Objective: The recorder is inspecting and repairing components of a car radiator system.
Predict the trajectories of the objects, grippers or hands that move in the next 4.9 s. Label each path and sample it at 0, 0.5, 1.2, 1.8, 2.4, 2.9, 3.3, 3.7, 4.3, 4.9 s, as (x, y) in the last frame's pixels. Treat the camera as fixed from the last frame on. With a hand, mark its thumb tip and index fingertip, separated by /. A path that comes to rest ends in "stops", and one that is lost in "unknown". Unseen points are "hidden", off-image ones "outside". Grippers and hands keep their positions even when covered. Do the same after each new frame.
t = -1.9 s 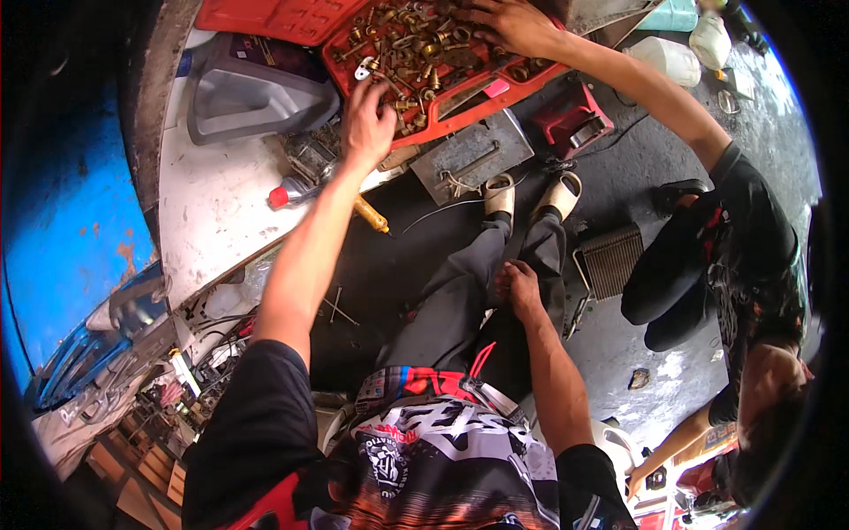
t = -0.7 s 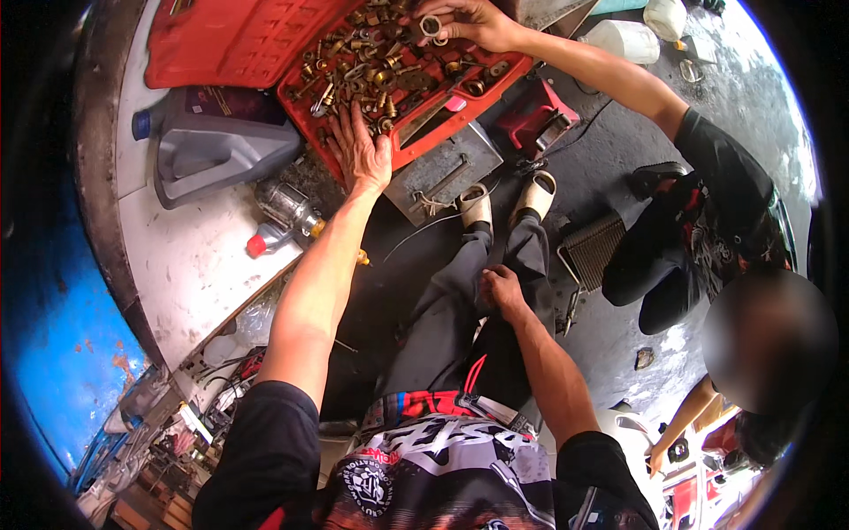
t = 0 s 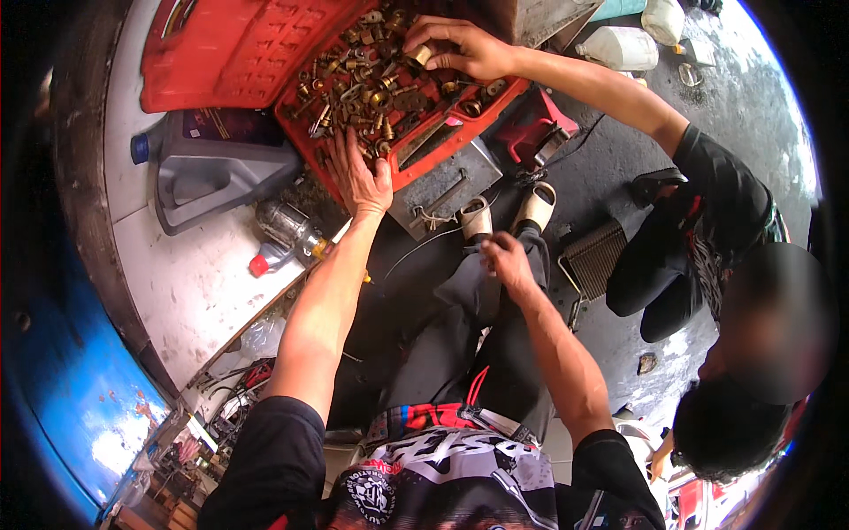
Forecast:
brass hex nut fitting: hidden hidden hidden (447, 118) (544, 228) (564, 328) (553, 342) (545, 342) (509, 315) (496, 312)
left hand: (382, 156)/(348, 123) (385, 158)/(353, 124) (363, 38)/(355, 17) (436, 137)/(452, 104) (535, 254)/(554, 205) (559, 331)/(584, 321) (530, 346)/(542, 322) (504, 323)/(504, 306) (497, 323)/(518, 305) (487, 316)/(505, 305)
right hand: (486, 242)/(482, 240) (449, 113)/(454, 104) (466, 149)/(466, 141) (513, 214)/(509, 189) (554, 246)/(543, 209) (576, 332)/(571, 316) (559, 348)/(558, 340) (549, 345)/(547, 337) (510, 319)/(514, 314) (497, 314)/(498, 308)

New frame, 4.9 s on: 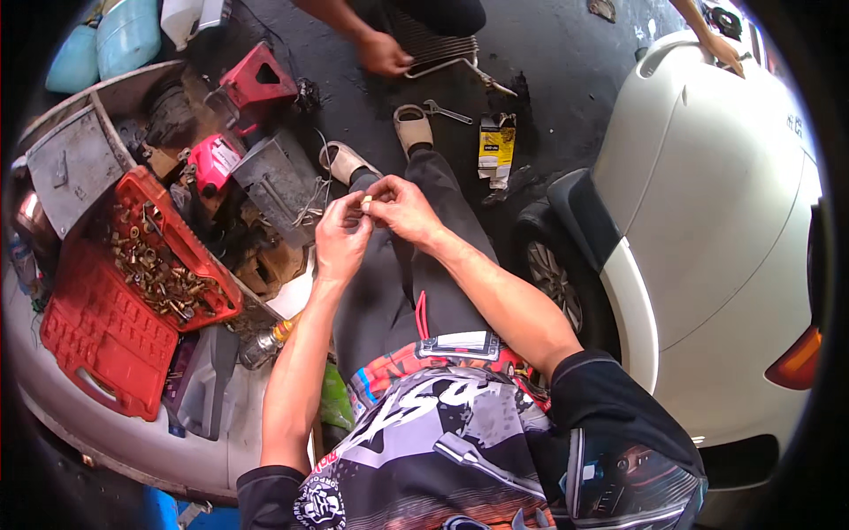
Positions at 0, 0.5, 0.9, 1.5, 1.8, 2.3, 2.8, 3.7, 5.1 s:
brass hex nut fitting: (366, 204) (507, 108) (492, 85) (497, 82) (496, 84) (423, 110) (305, 172) hidden hidden
left hand: (367, 215)/(361, 192) (416, 205)/(412, 188) (443, 196)/(440, 184) (449, 179)/(445, 170) (448, 177)/(444, 168) (430, 173)/(425, 163) (322, 223)/(313, 215) (305, 252)/(298, 240) (161, 265)/(150, 267)
right hand: (365, 205)/(367, 198) (505, 104)/(515, 106) (489, 84)/(501, 83) (493, 80)/(502, 83) (494, 82)/(502, 86) (495, 94)/(505, 103) (305, 182)/(308, 170) (454, 150)/(459, 141) (387, 173)/(386, 167)

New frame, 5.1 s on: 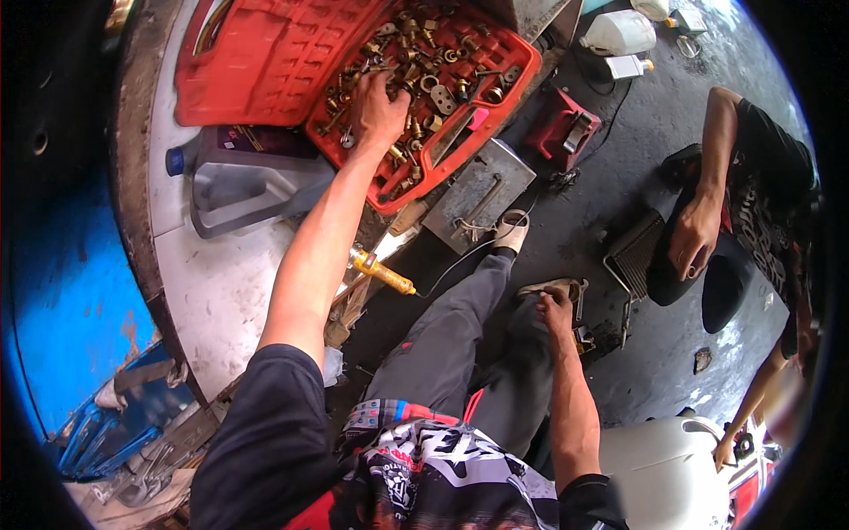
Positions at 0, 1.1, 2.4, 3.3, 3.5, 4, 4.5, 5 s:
brass threaded adapter: hidden (463, 45) (570, 223) (619, 327) (620, 327) (595, 292) (542, 225) (417, 109)
left hand: (400, 89)/(390, 72) (472, 57)/(458, 36) (563, 227)/(577, 210) (474, 329)/(485, 313) (475, 330)/(485, 315) (484, 333)/(493, 318) (498, 337)/(500, 323) (498, 343)/(498, 331)
right hand: (542, 293)/(543, 287) (543, 297)/(544, 293) (587, 236)/(575, 220) (618, 325)/(620, 331) (619, 324)/(621, 329) (614, 324)/(615, 331) (508, 242)/(511, 238) (410, 114)/(419, 102)

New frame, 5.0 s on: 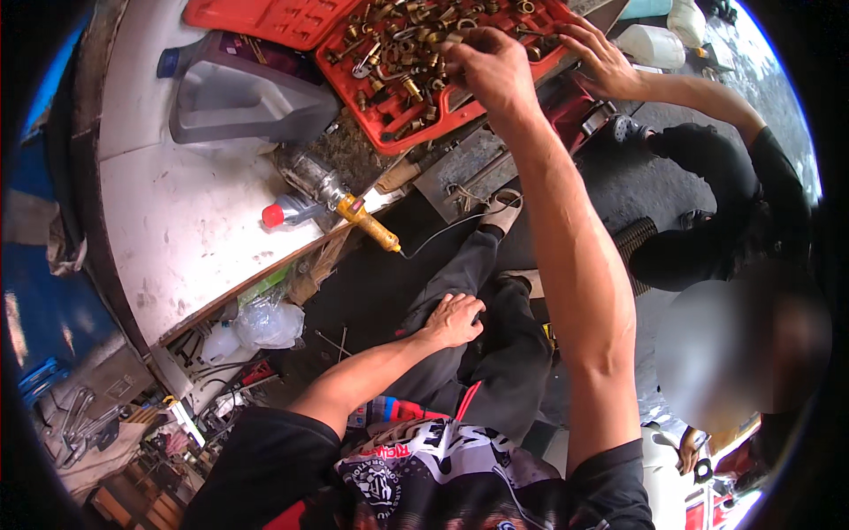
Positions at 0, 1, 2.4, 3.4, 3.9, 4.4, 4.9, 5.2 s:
round brass coupling: hidden hidden hidden (435, 49) (588, 293) (596, 331) stops
left hand: (479, 322)/(480, 309) (478, 314)/(480, 303) (346, 45)/(338, 40) (428, 50)/(437, 30) (559, 288)/(564, 262) (521, 316)/(521, 311) (536, 319)/(536, 312) (538, 319)/(538, 312)
right hand: (445, 46)/(453, 40) (472, 49)/(470, 47) (470, 69)/(472, 63) (461, 102)/(485, 65) (586, 297)/(579, 294) (594, 331)/(595, 338) (599, 327)/(601, 333) (601, 327)/(599, 336)

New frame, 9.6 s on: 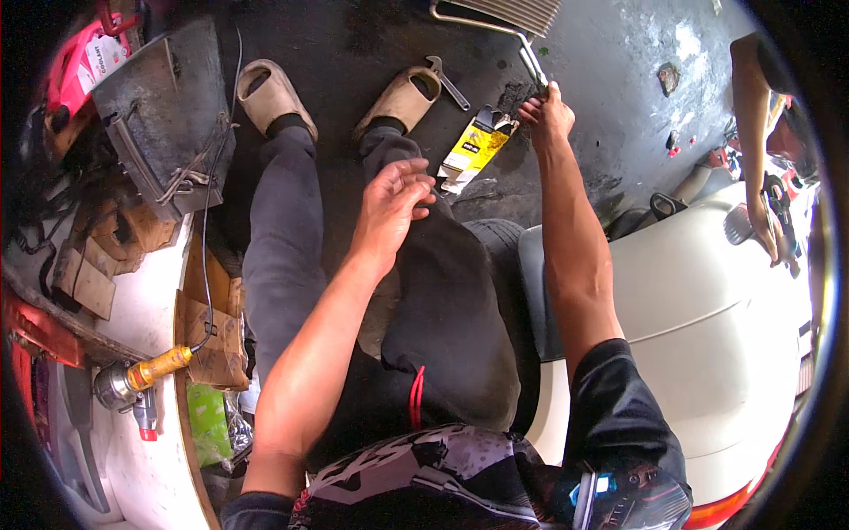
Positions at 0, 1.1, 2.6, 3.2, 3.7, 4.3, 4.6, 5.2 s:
round brass coupling: (545, 89) (544, 89) (536, 91) (536, 85) (423, 128) (135, 346) (157, 344) hidden
small dark metal fitting: hidden hidden hidden hidden hidden (129, 108) (117, 117) (78, 192)
left hand: (425, 182)/(426, 165) (410, 171)/(410, 154) (415, 174)/(416, 156) (417, 177)/(419, 157) (371, 169)/(373, 153) (111, 333)/(121, 311) (134, 339)/(146, 310) (124, 338)/(135, 308)
right hand: (550, 82)/(539, 94) (539, 84)/(549, 86) (547, 83)/(541, 90) (546, 79)/(540, 82) (424, 137)/(433, 116) (121, 216)/(142, 150) (87, 190)/(139, 68) (64, 245)/(83, 187)

